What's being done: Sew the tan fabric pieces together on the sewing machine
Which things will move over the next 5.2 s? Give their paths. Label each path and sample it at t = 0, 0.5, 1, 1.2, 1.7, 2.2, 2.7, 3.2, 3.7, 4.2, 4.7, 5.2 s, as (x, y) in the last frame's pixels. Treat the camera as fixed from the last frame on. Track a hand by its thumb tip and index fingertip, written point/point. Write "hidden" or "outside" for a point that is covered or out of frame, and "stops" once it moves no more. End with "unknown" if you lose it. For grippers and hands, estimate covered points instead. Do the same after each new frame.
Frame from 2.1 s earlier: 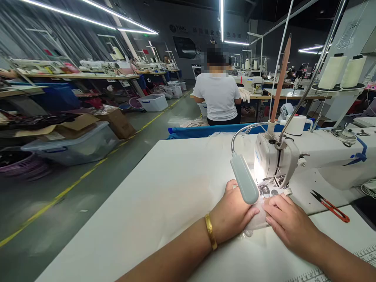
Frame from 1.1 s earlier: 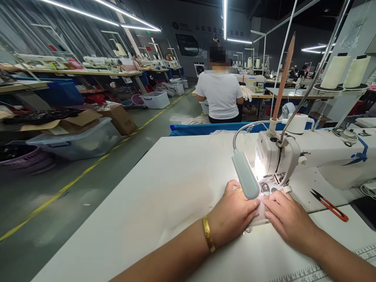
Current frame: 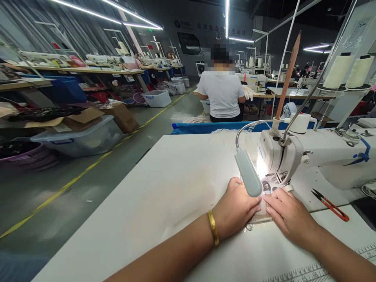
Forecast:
sheer pale tan fabric piece: (262, 204) (263, 202) (262, 202) (261, 200) (262, 196) (262, 190) (256, 185) hidden hidden hidden hidden hidden
sheer pale tan fabric piece: hidden hidden hidden hidden hidden hidden hidden hidden (200, 200) (202, 205) (204, 211) (197, 209)
left hand: (258, 204)/(259, 207) (258, 202)/(260, 212) (254, 209)/(256, 221) (254, 210)/(256, 221) (257, 203)/(257, 212) (254, 190)/(257, 198) (257, 195)/(253, 194) (198, 178)/(201, 175) (199, 203)/(192, 207) unknown
right hand: (272, 205)/(267, 211) (274, 210)/(265, 212) (278, 218)/(264, 221) (277, 217)/(262, 219) (273, 208)/(264, 211) (273, 200)/(264, 194) (277, 200)/(271, 192) (277, 203)/(271, 196) (277, 204)/(272, 199) (262, 221)/(259, 227) (208, 198)/(215, 189) (209, 197)/(215, 190)

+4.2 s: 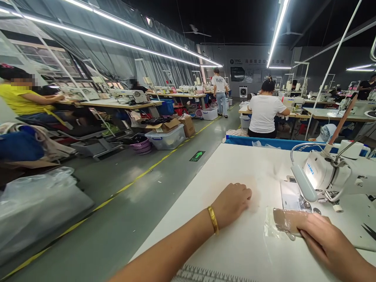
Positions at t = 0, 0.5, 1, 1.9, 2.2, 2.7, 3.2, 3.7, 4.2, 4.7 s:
sheer pale tan fabric piece: (253, 200) (255, 204) (250, 201) (297, 236) (314, 229) (306, 222) (312, 219) (317, 225) (313, 222) (314, 219)
right hand: (303, 231)/(299, 236) (259, 194)/(262, 190) (259, 195)/(262, 191) (331, 243)/(331, 249) (337, 227)/(331, 224) (323, 221)/(319, 216) (332, 209)/(341, 229) (339, 235)/(318, 224) (321, 221)/(328, 229) (324, 215)/(326, 224)

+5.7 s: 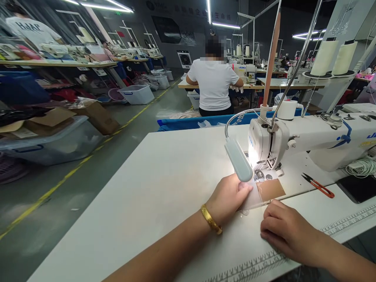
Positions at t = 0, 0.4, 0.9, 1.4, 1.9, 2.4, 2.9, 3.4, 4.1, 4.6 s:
left hand: (249, 186)/(240, 191) (248, 190)/(242, 194) (246, 187)/(248, 187) (245, 187)/(253, 186) (250, 196)/(263, 195) (250, 198)/(261, 197) (254, 198)/(261, 198) (250, 192)/(254, 189) (248, 190)/(250, 190) (248, 189)/(250, 190)
right hand: (265, 231)/(267, 241) (265, 229)/(271, 239) (268, 230)/(272, 241) (268, 227)/(270, 238) (268, 229)/(268, 239) (269, 228)/(270, 239) (270, 209)/(263, 212) (266, 199)/(257, 200) (265, 197)/(256, 197) (265, 197)/(260, 201)

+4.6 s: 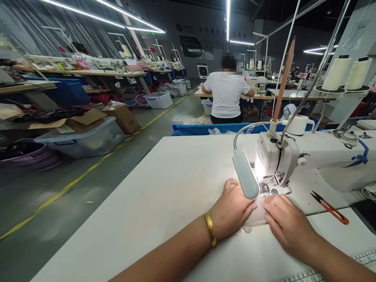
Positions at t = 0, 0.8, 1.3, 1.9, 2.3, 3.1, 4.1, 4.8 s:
sheer pale tan fabric piece: (257, 213) (261, 212) (260, 209) (260, 208) (261, 207) (261, 202) (260, 197) (258, 192)
left hand: (252, 203)/(255, 204) (258, 226)/(249, 228) (257, 216)/(257, 225) (255, 210)/(256, 217) (255, 210)/(257, 220) (257, 203)/(257, 214) (256, 198)/(255, 210) (253, 192)/(251, 196)
right hand: (271, 214)/(264, 218) (269, 219)/(260, 211) (270, 214)/(261, 213) (269, 212)/(260, 210) (273, 212)/(263, 213) (271, 209)/(260, 206) (271, 207)/(263, 206) (276, 205)/(271, 195)

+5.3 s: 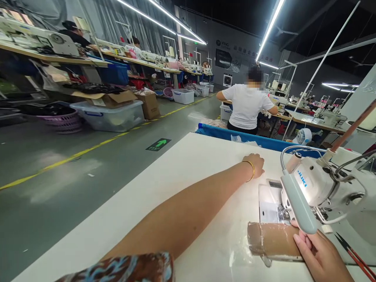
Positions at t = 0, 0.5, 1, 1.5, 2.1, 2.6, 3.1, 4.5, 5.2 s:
sheer pale tan fabric piece: hidden hidden (206, 242) (224, 271) (255, 272) (290, 261) outside (292, 240) (297, 240)
left hand: (266, 171)/(264, 164) (244, 166)/(243, 163) (209, 251)/(210, 235) outside (204, 256)/(215, 238) outside/(284, 267) outside/(300, 279) (279, 230)/(274, 245) outside/(283, 269)
right hand: (297, 237)/(289, 226) (296, 238)/(291, 233) (297, 242)/(292, 231) (292, 269)/(279, 252) outside (300, 257)/(284, 245) outside/(302, 266) (308, 224)/(312, 237) (317, 246)/(322, 255)

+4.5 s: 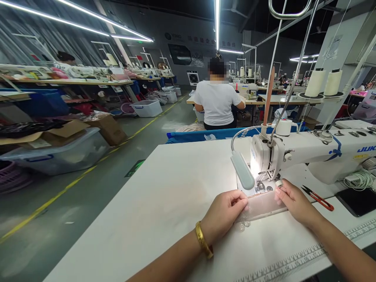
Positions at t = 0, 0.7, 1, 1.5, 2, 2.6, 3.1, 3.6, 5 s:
sheer pale tan fabric piece: (262, 204) (268, 203) (265, 204) (253, 207) (248, 207) (251, 204) (251, 205) (251, 206) (255, 207)
left hand: (248, 201)/(246, 213) (258, 246)/(257, 227) (260, 191)/(254, 212) (254, 212)/(252, 204) (244, 201)/(246, 196) (253, 209)/(260, 212) (252, 204)/(260, 205) (248, 206)/(252, 214) (255, 215)/(251, 215)
right hand: (275, 189)/(280, 197) (285, 202)/(288, 206) (278, 204)/(279, 207) (282, 253)/(278, 251) (260, 256)/(264, 267) (263, 250)/(264, 259) (263, 239)/(262, 247) (264, 241)/(263, 251) (265, 215)/(260, 217)

